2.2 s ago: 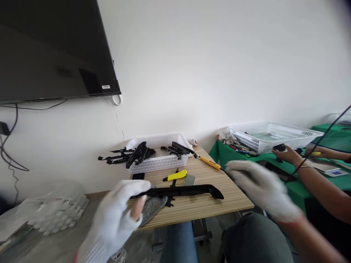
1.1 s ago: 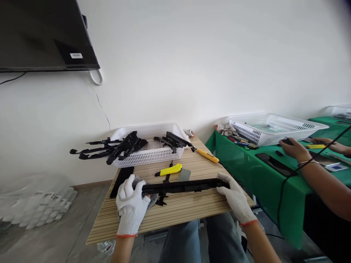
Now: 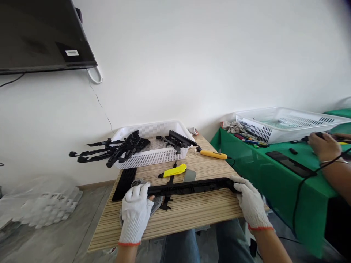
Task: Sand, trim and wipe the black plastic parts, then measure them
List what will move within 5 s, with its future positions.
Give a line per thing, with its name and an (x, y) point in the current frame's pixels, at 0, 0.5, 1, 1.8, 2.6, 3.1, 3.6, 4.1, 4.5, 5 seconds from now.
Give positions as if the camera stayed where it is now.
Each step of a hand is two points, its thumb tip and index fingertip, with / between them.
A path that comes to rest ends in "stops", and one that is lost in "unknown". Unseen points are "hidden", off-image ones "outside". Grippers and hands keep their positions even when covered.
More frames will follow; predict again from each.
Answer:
long black plastic part: (189, 187) (184, 175) (184, 180) (181, 185) stops
grey and white sanding sponge: (190, 176) (189, 185) (219, 184) (248, 177) (223, 184) (224, 181) (231, 166) (224, 180) (218, 183) (221, 185)
left hand: (148, 194)/(148, 184) (134, 198)/(136, 188) (136, 198)/(137, 190) (137, 197)/(137, 188) (135, 199)/(135, 194) stops
right hand: (236, 184)/(230, 178) (192, 186)/(195, 174) (212, 185)/(221, 177) (257, 175)/(243, 170) (227, 173)/(227, 167) (229, 174)/(231, 167) (233, 174)/(233, 172) (230, 175)/(228, 175) (227, 174)/(224, 171) (226, 175)/(228, 170)

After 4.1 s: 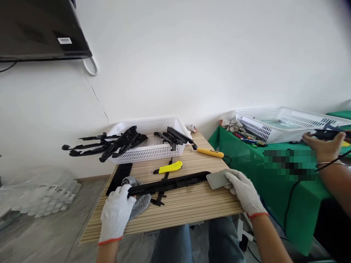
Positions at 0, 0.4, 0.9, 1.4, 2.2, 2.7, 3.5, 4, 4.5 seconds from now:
long black plastic part: (174, 183) (173, 182) (175, 182) (174, 182) (179, 181) (178, 182) (180, 185) stops
grey and white sanding sponge: (219, 179) (213, 182) (215, 183) (216, 177) (199, 176) (189, 180) (183, 189) stops
left hand: (129, 195)/(129, 189) (129, 195)/(129, 188) (129, 195)/(130, 188) (130, 195)/(130, 189) (138, 195)/(139, 188) (139, 196)/(139, 190) (140, 196)/(140, 190) (140, 196)/(140, 189) (141, 198)/(142, 192)
right hand: (225, 175)/(223, 174) (222, 174)/(220, 170) (221, 174)/(224, 169) (223, 174)/(227, 164) (202, 180)/(203, 172) (196, 179)/(199, 187) (190, 172)/(187, 166) (193, 172)/(192, 169) (193, 172)/(193, 169)

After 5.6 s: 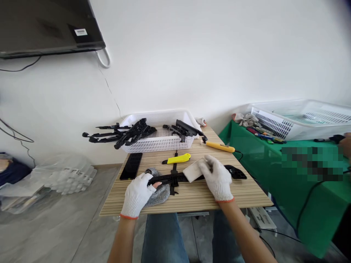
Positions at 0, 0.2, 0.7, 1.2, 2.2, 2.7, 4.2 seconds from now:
long black plastic part: (190, 175) (189, 175) (184, 167) (193, 176) (203, 185) (198, 177) (193, 171)
grey and white sanding sponge: (194, 171) (190, 173) (200, 169) (201, 172) (220, 162) (216, 163) (195, 172)
grey cloth: (158, 191) (158, 191) (158, 191) (152, 167) (152, 161) stops
black caliper: (174, 171) (174, 171) (174, 171) (174, 171) (174, 171) (172, 167) (172, 160)
left hand: (156, 182)/(151, 180) (156, 180)/(151, 178) (154, 173)/(149, 170) (159, 183)/(153, 183) (165, 195)/(157, 197) (163, 186)/(158, 181) (163, 181)/(156, 183)
right hand: (200, 163)/(204, 157) (196, 169)/(199, 159) (206, 167)/(209, 159) (207, 165)/(210, 160) (228, 163)/(240, 159) (224, 161)/(233, 158) (202, 164)/(204, 157)

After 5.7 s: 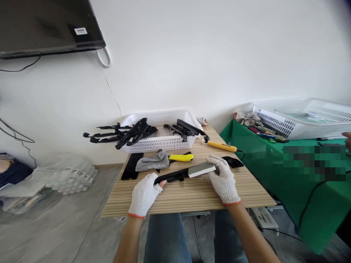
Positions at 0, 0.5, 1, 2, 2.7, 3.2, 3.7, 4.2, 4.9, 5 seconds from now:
long black plastic part: (193, 170) (192, 170) (193, 170) (193, 169) (190, 168) (188, 168) (182, 168) (179, 170) (183, 173) (183, 172)
grey and white sanding sponge: (201, 170) (203, 161) (199, 169) (202, 168) (206, 159) (209, 158) (197, 164) (197, 165) (197, 166) (197, 168)
left hand: (162, 181)/(156, 183) (162, 180)/(156, 182) (162, 180)/(157, 182) (162, 180)/(156, 182) (161, 179)/(157, 180) (155, 179)/(158, 174) (148, 178)/(150, 170) (162, 178)/(166, 172) (159, 183)/(171, 178) (159, 183)/(171, 178)
right hand: (209, 167)/(206, 160) (214, 165)/(210, 158) (203, 165)/(203, 163) (205, 164)/(204, 161) (205, 163)/(214, 152) (207, 163)/(206, 166) (203, 167)/(203, 169) unknown

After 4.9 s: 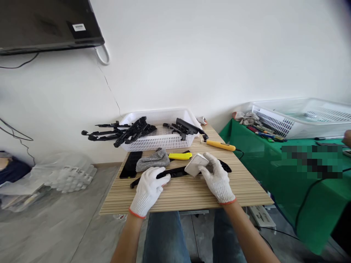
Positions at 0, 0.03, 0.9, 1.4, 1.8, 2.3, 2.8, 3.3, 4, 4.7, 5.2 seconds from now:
long black plastic part: (181, 172) (181, 171) (181, 174) (182, 178) (184, 181) (181, 178) (181, 178) (182, 179) (183, 179) (181, 177) (180, 177)
grey and white sanding sponge: (196, 165) (195, 167) (194, 168) (194, 170) (190, 180) (188, 176) (188, 176) (188, 176) (189, 179) (193, 175) (196, 169)
left hand: (158, 181)/(169, 177) (158, 181)/(169, 177) (167, 184)/(167, 171) (169, 188)/(165, 175) (170, 188)/(166, 177) (169, 185)/(165, 175) (169, 185)/(164, 174) (168, 185)/(165, 174) (169, 190)/(166, 176) (168, 185)/(165, 174) (167, 185)/(163, 174)
right hand: (200, 166)/(202, 155) (199, 167)/(201, 156) (199, 167)/(201, 156) (197, 167)/(202, 156) (192, 170)/(192, 163) (191, 173)/(192, 166) (193, 172)/(195, 162) (190, 176)/(194, 161) (190, 174)/(196, 156) (201, 166)/(201, 159) (199, 168)/(203, 157)

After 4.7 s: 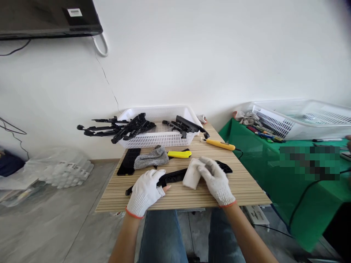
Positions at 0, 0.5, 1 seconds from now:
grey and white sanding sponge: (192, 174) (195, 168) (195, 167)

